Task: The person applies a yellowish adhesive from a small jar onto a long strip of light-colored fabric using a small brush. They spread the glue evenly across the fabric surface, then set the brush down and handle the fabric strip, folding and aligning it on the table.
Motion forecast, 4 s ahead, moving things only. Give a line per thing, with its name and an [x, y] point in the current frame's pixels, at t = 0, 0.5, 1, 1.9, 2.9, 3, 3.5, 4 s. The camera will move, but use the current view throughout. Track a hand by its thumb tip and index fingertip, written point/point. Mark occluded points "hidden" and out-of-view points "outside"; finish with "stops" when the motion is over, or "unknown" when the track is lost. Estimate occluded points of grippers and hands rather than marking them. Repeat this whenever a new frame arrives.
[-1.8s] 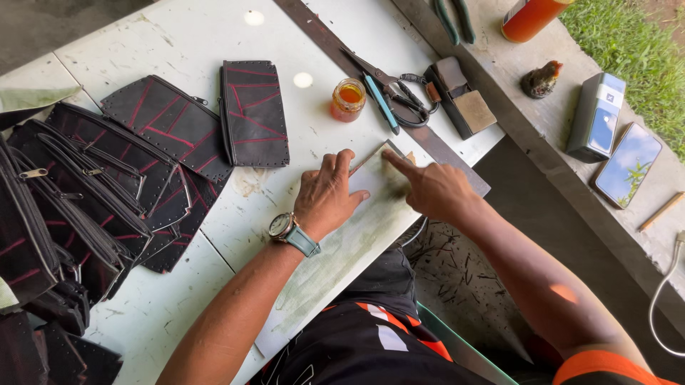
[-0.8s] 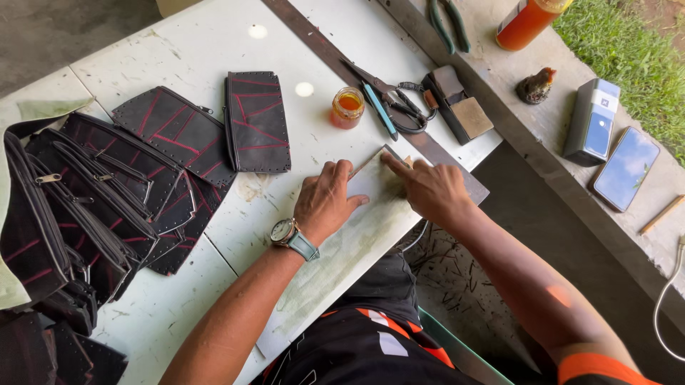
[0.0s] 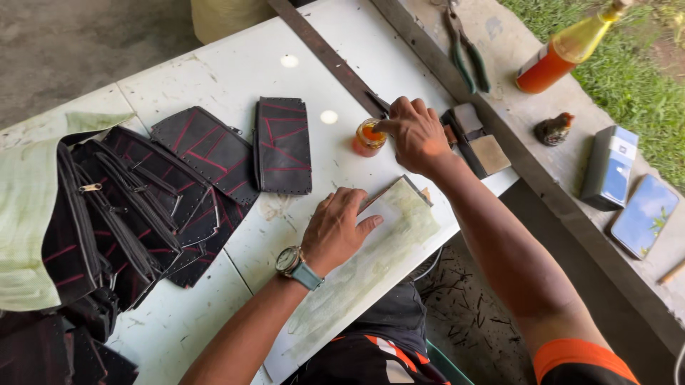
left hand: [381, 217]/[364, 196] [266, 256]/[250, 236] [260, 316]/[248, 294] [262, 318]/[258, 300] [261, 316]/[254, 299] [261, 315]/[254, 299] [262, 314]/[254, 298] [260, 304]/[256, 292]
right hand: [398, 129]/[377, 129] [418, 142]/[384, 139] [411, 247]/[396, 194] [345, 336]/[297, 270] [340, 313]/[299, 267] [335, 317]/[300, 266] [360, 300]/[321, 254] [399, 139]/[377, 130]

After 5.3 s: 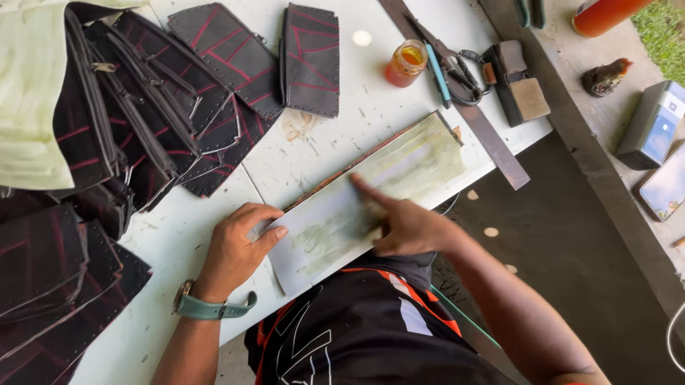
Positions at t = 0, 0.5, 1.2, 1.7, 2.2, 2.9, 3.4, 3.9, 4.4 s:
right hand: [379, 243]/[355, 170] [441, 207]/[430, 146] [400, 231]/[400, 160] [410, 228]/[397, 164] [436, 142]/[438, 112] [426, 131]/[427, 86] [353, 263]/[337, 187] [354, 266]/[315, 206] [369, 248]/[327, 198]

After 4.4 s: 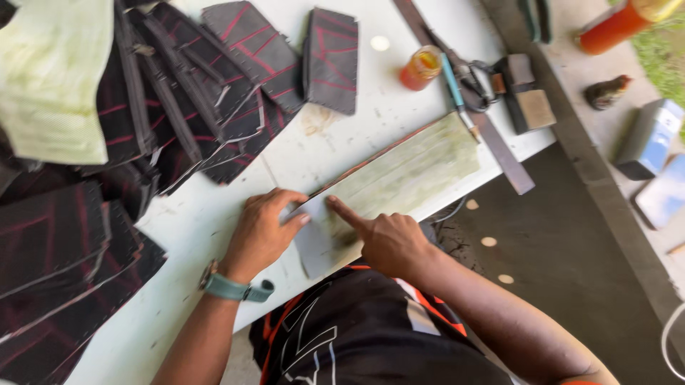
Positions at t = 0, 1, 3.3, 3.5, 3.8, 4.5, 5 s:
long pale green glue-coated fabric strip: [385, 194] [385, 194] outside outside [344, 59] [333, 99] [335, 88]
left hand: [307, 217]/[303, 197] [303, 221]/[298, 200] [449, 149]/[446, 90] [397, 26]/outside [303, 11]/outside [306, 50]/[225, 9] [322, 119]/[299, 80]
right hand: [383, 240]/[344, 190] [463, 140]/[446, 96] outside outside [417, 144]/[468, 92] [456, 88]/[436, 63] [451, 81]/[422, 73]

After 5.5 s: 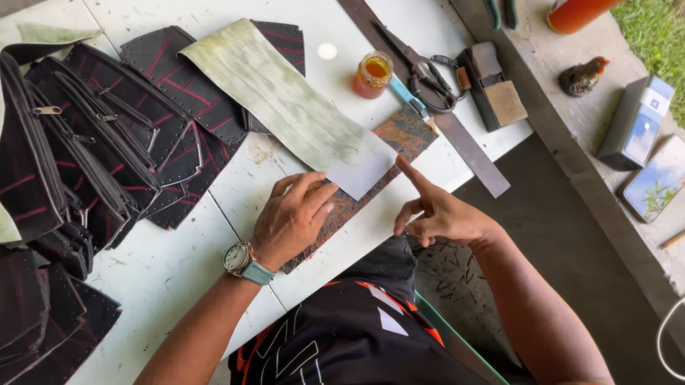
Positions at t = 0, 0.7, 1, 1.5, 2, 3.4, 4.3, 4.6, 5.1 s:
left hand: [330, 208]/[334, 186] [334, 214]/[337, 189] [333, 215]/[337, 189] [333, 214]/[336, 191] [336, 209]/[338, 187] [330, 200]/[329, 178] [328, 202]/[322, 174] [326, 202]/[321, 174] [325, 204]/[311, 158]
right hand: [414, 229]/[402, 156] [410, 218]/[386, 167] [413, 162]/[385, 138] [424, 161]/[389, 139] [423, 160]/[401, 142] [400, 132]/[372, 130] [396, 222]/[382, 154] [392, 213]/[373, 151] [393, 198]/[355, 175]

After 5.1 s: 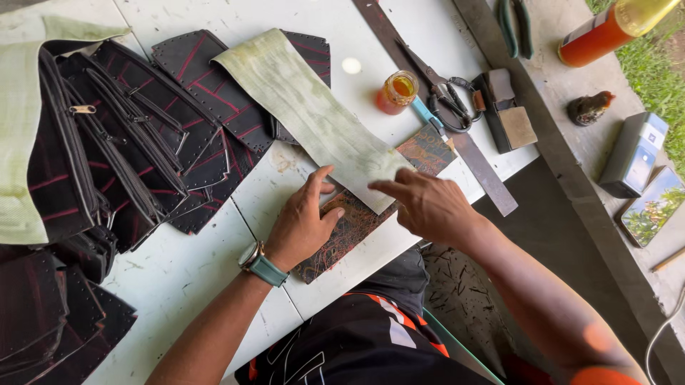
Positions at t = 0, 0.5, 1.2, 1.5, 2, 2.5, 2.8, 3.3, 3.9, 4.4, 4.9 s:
long pale green glue-coated fabric strip: [316, 117] [316, 117] [316, 117] [316, 117] [316, 117] [325, 127] [317, 125] stops
left hand: [340, 212]/[328, 166] [339, 213]/[330, 165] [339, 205]/[338, 163] [337, 209]/[333, 160] [341, 213]/[326, 158] [340, 222]/[327, 163] [341, 220]/[334, 171] [338, 219]/[330, 165] [326, 198]/[312, 166] [320, 180]/[309, 166] [314, 185]/[308, 159]
right hand: [406, 209]/[369, 185] [404, 213]/[371, 194] [412, 103]/[406, 89] [412, 213]/[394, 149] [391, 216]/[391, 177] [387, 218]/[373, 188] [392, 257]/[381, 213] [395, 216]/[360, 203] [466, 111]/[429, 95] [458, 101]/[421, 91] [387, 192]/[350, 200]

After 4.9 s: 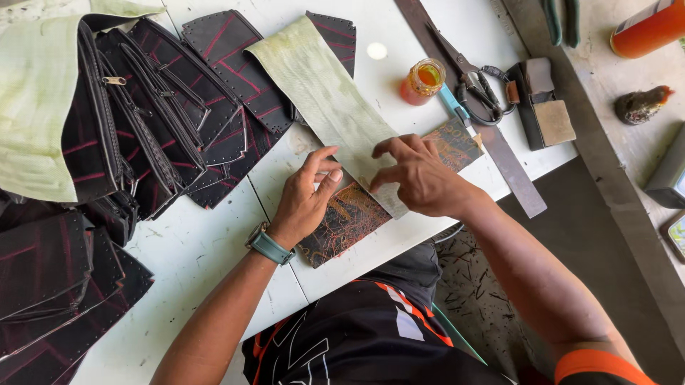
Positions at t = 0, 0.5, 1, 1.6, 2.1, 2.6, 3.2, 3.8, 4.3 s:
left hand: [338, 170]/[334, 146] [344, 175]/[338, 150] [351, 184]/[347, 155] [349, 175]/[342, 151] [343, 170]/[337, 150] [343, 175]/[337, 152] [341, 175]/[338, 147] stops
right hand: [410, 183]/[372, 189] [446, 227]/[405, 220] [444, 230]/[409, 194] [461, 91]/[433, 81] [467, 141]/[446, 108] [415, 245]/[402, 170] [409, 216]/[383, 169] [405, 194]/[367, 177] [431, 234]/[394, 213]

